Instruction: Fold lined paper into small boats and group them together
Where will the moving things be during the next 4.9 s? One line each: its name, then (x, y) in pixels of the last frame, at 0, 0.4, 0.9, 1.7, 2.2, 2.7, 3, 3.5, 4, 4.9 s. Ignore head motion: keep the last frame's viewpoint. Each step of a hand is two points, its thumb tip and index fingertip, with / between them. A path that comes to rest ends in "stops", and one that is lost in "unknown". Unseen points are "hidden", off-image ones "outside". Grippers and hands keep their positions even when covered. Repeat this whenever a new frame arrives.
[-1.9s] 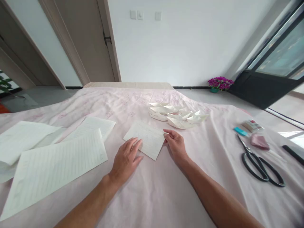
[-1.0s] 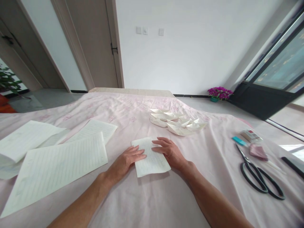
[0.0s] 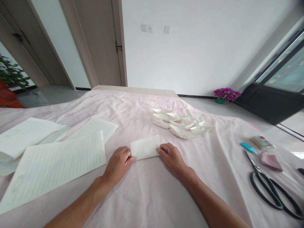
left hand: (135, 156)/(130, 161) (136, 153)/(131, 159) (133, 152)/(132, 157) (130, 154)/(136, 144) (130, 157)/(140, 148) (136, 158)/(141, 147) (135, 159)/(146, 153) (139, 170)/(147, 159) (132, 171)/(140, 161) (139, 159)/(138, 145)
right hand: (159, 149)/(163, 156) (159, 148)/(158, 148) (158, 148)/(156, 141) (157, 148)/(153, 146) (156, 149)/(152, 148) (156, 149)/(153, 147) (154, 151)/(152, 150) (148, 158)/(151, 152) (159, 157)/(158, 150) (145, 160)/(144, 147)

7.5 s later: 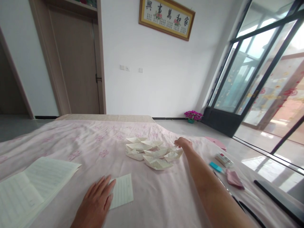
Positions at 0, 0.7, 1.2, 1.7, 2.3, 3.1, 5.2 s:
paper boat: (172, 149) (168, 141) (166, 135) (159, 137) (156, 139) (155, 138) hidden

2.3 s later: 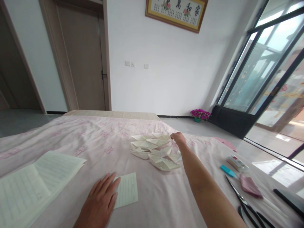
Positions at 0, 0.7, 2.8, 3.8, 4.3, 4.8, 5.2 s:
paper boat: (162, 137) (162, 137) hidden (171, 137) (171, 137) (163, 133) (160, 136)

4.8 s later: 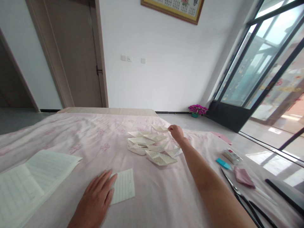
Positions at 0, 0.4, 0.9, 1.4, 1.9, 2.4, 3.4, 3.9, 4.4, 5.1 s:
paper boat: (161, 129) (158, 132) (157, 132) (157, 133) (157, 133) (157, 134) (157, 133) stops
right hand: (171, 130)/(169, 130) (169, 132)/(166, 131) (168, 134)/(165, 132) (169, 134)/(164, 131) (169, 134)/(166, 131) (164, 133)/(166, 136) unknown

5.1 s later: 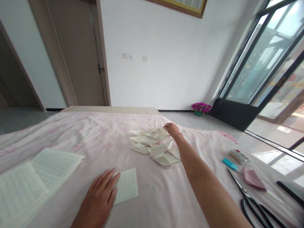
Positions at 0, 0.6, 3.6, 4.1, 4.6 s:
paper boat: (174, 153) (174, 153) hidden hidden (180, 138)

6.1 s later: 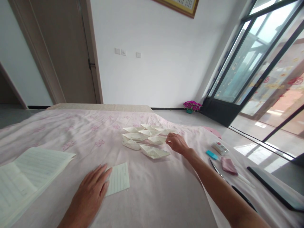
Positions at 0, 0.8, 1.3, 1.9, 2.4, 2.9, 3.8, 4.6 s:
right hand: (168, 142)/(167, 143) (172, 141)/(170, 143) (171, 141)/(170, 142) (173, 141)/(167, 139) (150, 138)/(148, 138) (141, 138)/(142, 140) (145, 137)/(143, 135) (168, 153)/(169, 156)

